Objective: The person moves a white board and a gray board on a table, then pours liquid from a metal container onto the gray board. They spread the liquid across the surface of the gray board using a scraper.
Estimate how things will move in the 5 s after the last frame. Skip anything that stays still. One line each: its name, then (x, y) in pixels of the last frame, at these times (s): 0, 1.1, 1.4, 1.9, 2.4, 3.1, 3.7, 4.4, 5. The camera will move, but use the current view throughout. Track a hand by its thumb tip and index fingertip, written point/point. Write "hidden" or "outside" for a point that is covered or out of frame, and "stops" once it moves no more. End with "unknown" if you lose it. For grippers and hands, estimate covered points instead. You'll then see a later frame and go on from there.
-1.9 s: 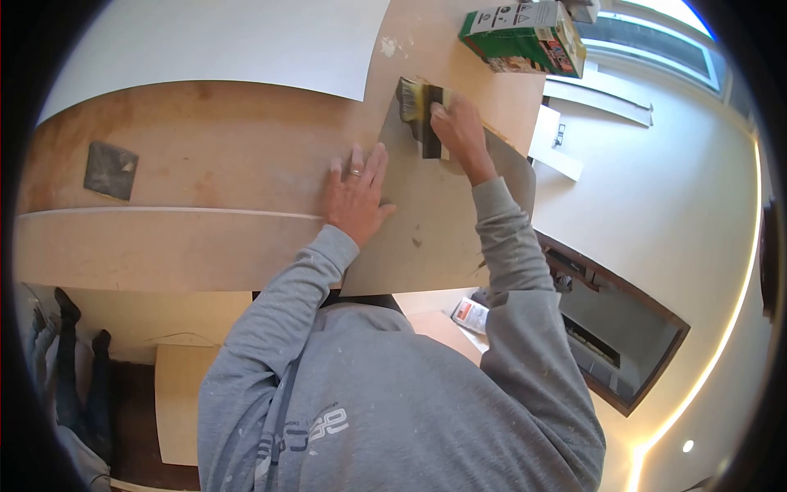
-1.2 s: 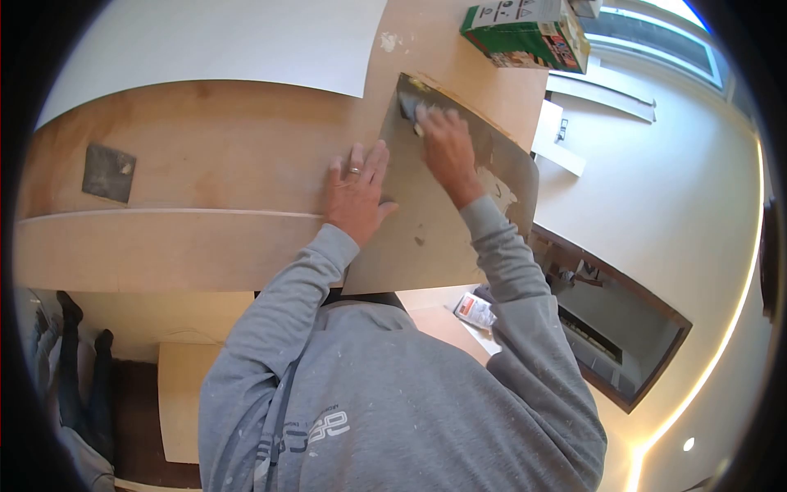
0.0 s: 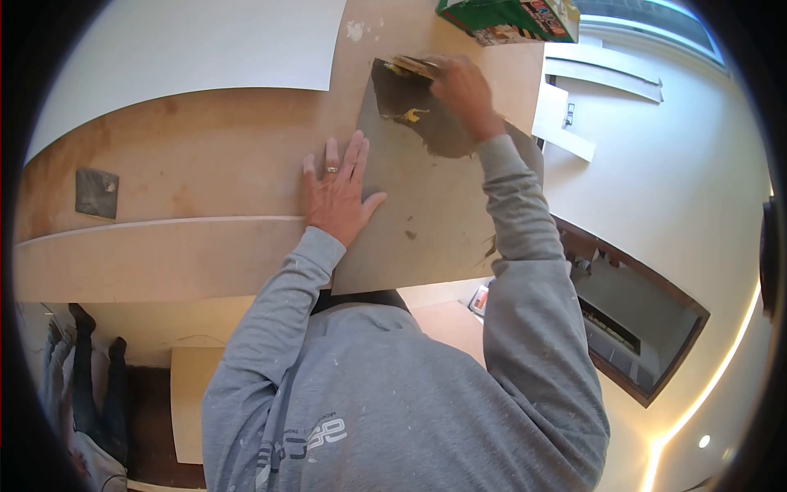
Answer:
gray board: (437, 187) (437, 187) (437, 187) (437, 187) (434, 198) (466, 223) stops
black scraper with pale handle: (421, 69) (393, 115) (387, 105) (420, 111) (389, 115) (538, 241) (517, 241) (507, 192) (529, 181)
left hand: (380, 196)/(363, 141) (380, 195)/(363, 142) (382, 195)/(364, 143) (381, 203)/(376, 175) (395, 256)/(380, 192) (382, 251)/(396, 203) stops
right hand: (441, 80)/(429, 63) (405, 115)/(399, 103) (407, 113)/(396, 101) (417, 112)/(422, 107) (400, 114)/(399, 105) (541, 231)/(538, 226) (524, 230)/(525, 234) (512, 183)/(513, 183) (530, 189)/(529, 177)

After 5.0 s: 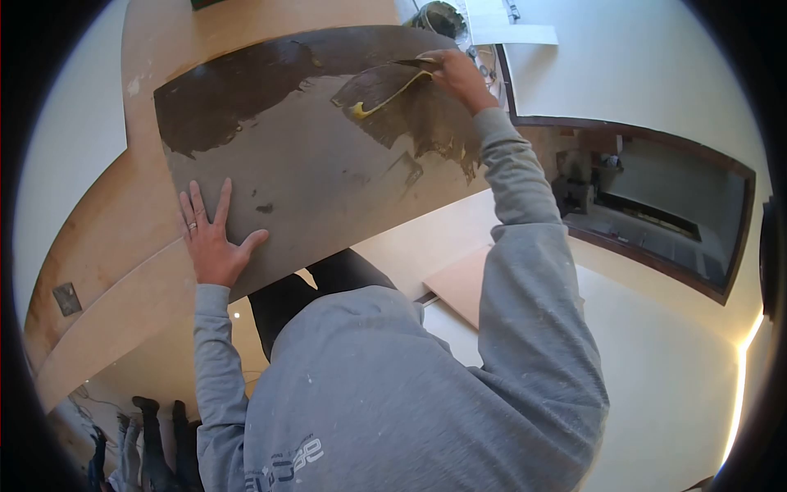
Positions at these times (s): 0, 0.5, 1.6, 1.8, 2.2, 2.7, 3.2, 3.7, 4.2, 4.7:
gray board: (326, 145) (333, 144) (302, 142) (292, 146) (281, 162) (273, 169) (268, 176) (267, 179) (268, 174) (271, 166)
black scraper with pale handle: (421, 64) (434, 139) (474, 135) (475, 134) (462, 163) (455, 167) (411, 164) (235, 140) (387, 67) (430, 85)
left hand: (259, 233)/(228, 180) (260, 234)/(231, 181) (209, 210)/(136, 192) (194, 223)/(118, 205) (174, 243)/(132, 210) (175, 236)/(136, 205) stops
right hand: (428, 72)/(419, 61) (442, 142)/(434, 130) (481, 119)/(478, 115) (481, 118)/(477, 113) (468, 144)/(470, 142) (458, 149)/(465, 145) (412, 144)/(418, 143) (242, 146)/(247, 137) (397, 72)/(388, 54) (428, 78)/(428, 69)

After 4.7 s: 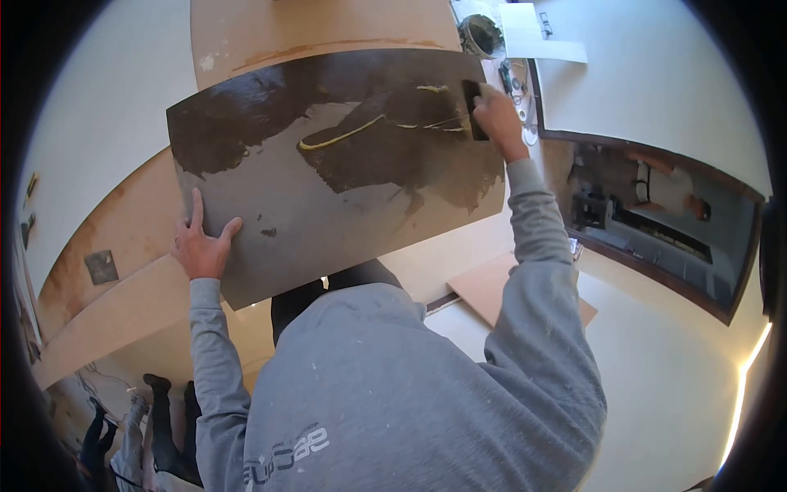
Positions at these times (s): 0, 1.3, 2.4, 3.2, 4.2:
gray board: (334, 167) (324, 169) (319, 168) (319, 170) (335, 196)
black scraper with pale handle: (476, 109) (357, 122) (420, 120) (344, 109) (343, 190)
left hand: (235, 222)/(196, 189) (235, 221)/(195, 191) (235, 223)/(195, 192) (284, 317)/(267, 298) (300, 303)/(296, 304)
right hand: (474, 103)/(475, 94) (371, 126)/(363, 114) (413, 104)/(419, 102) (352, 112)/(349, 99) (364, 198)/(353, 193)

